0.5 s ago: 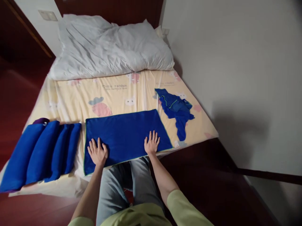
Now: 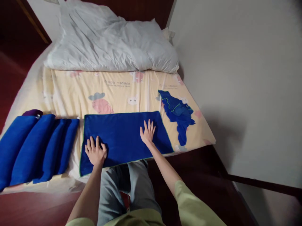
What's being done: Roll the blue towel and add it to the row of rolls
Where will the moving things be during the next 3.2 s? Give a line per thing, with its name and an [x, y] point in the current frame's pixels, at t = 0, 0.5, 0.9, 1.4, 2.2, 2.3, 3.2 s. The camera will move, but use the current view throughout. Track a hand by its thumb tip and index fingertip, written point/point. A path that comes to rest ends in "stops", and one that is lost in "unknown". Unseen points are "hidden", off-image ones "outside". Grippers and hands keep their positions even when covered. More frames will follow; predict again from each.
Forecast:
left hand: [104, 144]/[99, 136] [105, 144]/[100, 136] [106, 144]/[100, 137] [104, 144]/[99, 136] [113, 201]/[117, 192] stops
right hand: [142, 128]/[145, 120] [149, 115]/[153, 111] [156, 128]/[157, 121] [153, 133]/[155, 126] [137, 176]/[134, 173] [137, 174]/[135, 170] [136, 165]/[135, 169]

